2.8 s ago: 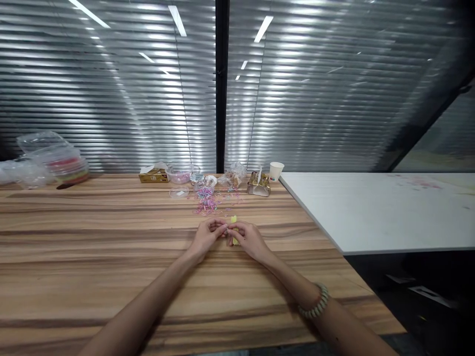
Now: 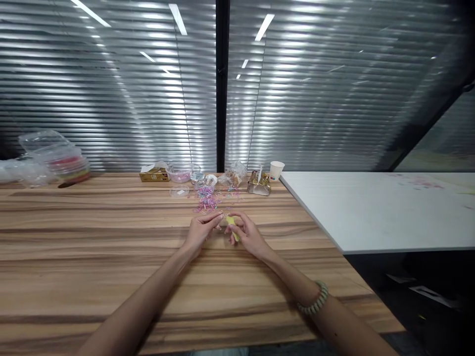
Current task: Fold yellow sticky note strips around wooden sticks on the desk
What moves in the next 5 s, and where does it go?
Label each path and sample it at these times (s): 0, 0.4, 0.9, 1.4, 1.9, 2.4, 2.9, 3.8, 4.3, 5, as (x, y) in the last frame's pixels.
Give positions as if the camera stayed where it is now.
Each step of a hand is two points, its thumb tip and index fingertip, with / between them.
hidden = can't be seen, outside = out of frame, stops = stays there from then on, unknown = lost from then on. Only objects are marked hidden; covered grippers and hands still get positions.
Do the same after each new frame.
folded yellow paper strip: (233, 228) (231, 227) (231, 231) (230, 230) (229, 226) (236, 218) (232, 221) (228, 227) (227, 229) (232, 228)
small light blue rubber band: (224, 222) (224, 224) (226, 229) (227, 228) (227, 227) (233, 224) (227, 226) (227, 226) (226, 228) hidden
left hand: (223, 217)/(224, 213) (228, 225)/(231, 220) (228, 230)/(228, 227) (230, 230)/(229, 227) (230, 229)/(232, 229) (235, 233)/(238, 234) (226, 222)/(225, 229) (225, 219)/(228, 223) (223, 217)/(226, 222) (228, 225)/(230, 223)
right hand: (230, 226)/(228, 217) (229, 226)/(228, 227) (228, 230)/(228, 235) (233, 232)/(229, 237) (234, 228)/(230, 233) (236, 218)/(237, 227) (234, 223)/(229, 225) (234, 229)/(230, 229) (232, 230)/(229, 231) (231, 230)/(227, 227)

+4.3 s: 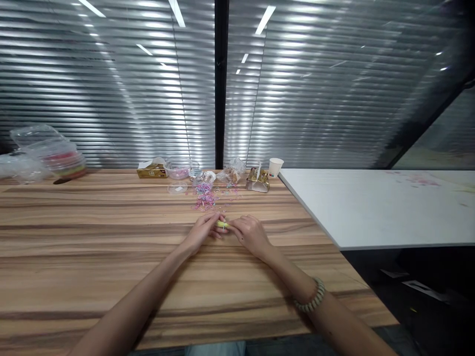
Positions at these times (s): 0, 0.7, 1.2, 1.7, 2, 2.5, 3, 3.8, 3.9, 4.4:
folded yellow paper strip: (226, 225) (231, 225) (230, 218) (229, 220) (229, 223) (233, 223) (240, 225) (239, 216) stops
left hand: (222, 214)/(225, 219) (226, 221)/(228, 220) (227, 225)/(226, 216) (226, 226)/(228, 219) (229, 225)/(228, 223) (226, 222)/(227, 218) (203, 215)/(208, 210) (204, 215)/(206, 214) stops
right hand: (230, 227)/(227, 228) (229, 227)/(226, 224) (230, 222)/(234, 212) (234, 217)/(235, 213) (233, 220)/(232, 212) (232, 216)/(229, 219) (235, 214)/(233, 222) (236, 212)/(233, 218) (235, 212)/(233, 218) (232, 216)/(236, 222)

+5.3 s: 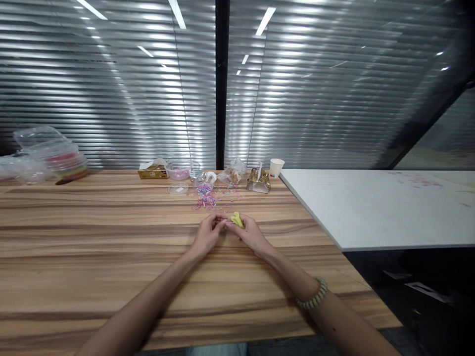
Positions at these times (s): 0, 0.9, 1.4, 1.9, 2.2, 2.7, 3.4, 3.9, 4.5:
folded yellow paper strip: (237, 221) (238, 221) (242, 217) (238, 219) (233, 220) (230, 224) (234, 232) (232, 229) (231, 228)
left hand: (227, 222)/(228, 220) (230, 220)/(229, 224) (231, 224)/(231, 230) (226, 218)/(228, 212) (224, 219)/(225, 213) (227, 224)/(228, 211) (227, 224)/(223, 223) (228, 225)/(222, 226) (228, 227)/(225, 220)
right hand: (227, 224)/(229, 226) (229, 222)/(232, 226) (234, 218)/(237, 223) (230, 220)/(228, 222) (231, 219)/(230, 227) (230, 224)/(226, 208) (228, 227)/(220, 218) (228, 227)/(229, 237) (230, 227)/(226, 234)

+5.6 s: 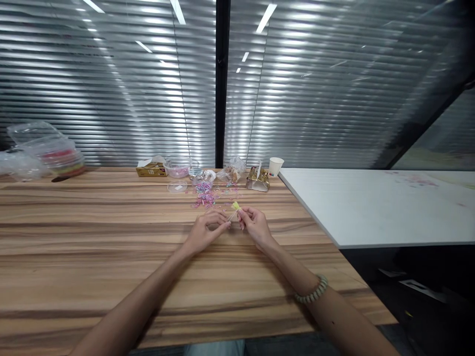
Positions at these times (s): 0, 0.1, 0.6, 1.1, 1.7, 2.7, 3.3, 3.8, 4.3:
folded yellow paper strip: (237, 210) (237, 210) (235, 210) (225, 222) (224, 224) (224, 221) (228, 222) (224, 224) (231, 218)
small pink rubber band: (230, 217) (230, 217) (230, 222) (222, 226) (222, 228) (220, 220) hidden hidden hidden
left hand: (230, 225)/(230, 230) (231, 226)/(231, 232) (227, 219)/(225, 228) (221, 215)/(220, 221) (223, 214)/(226, 218) (219, 211)/(226, 219) (218, 212)/(222, 221) (216, 210)/(218, 219) (224, 219)/(226, 220)
right hand: (237, 210)/(239, 218) (237, 210)/(239, 217) (236, 211)/(236, 217) (229, 223)/(225, 224) (229, 227)/(226, 228) (231, 224)/(223, 225) (229, 223)/(228, 221) (228, 226)/(224, 225) (232, 221)/(229, 216)

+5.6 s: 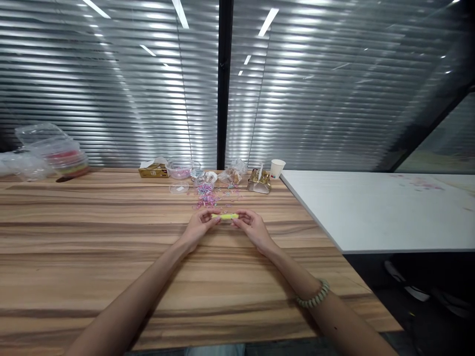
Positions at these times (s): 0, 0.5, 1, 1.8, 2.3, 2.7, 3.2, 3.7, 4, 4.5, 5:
folded yellow paper strip: (226, 217) (225, 217) (225, 216) (227, 219) (228, 225) (230, 227) (229, 226) (228, 225) stops
left hand: (222, 218)/(221, 213) (223, 220)/(221, 212) (222, 219)/(221, 213) (224, 221)/(224, 215) (230, 226)/(232, 228) (231, 230)/(232, 231) (231, 227)/(236, 224) (231, 227)/(236, 223) (231, 227)/(235, 222) (230, 226)/(235, 221) (230, 224)/(234, 225)

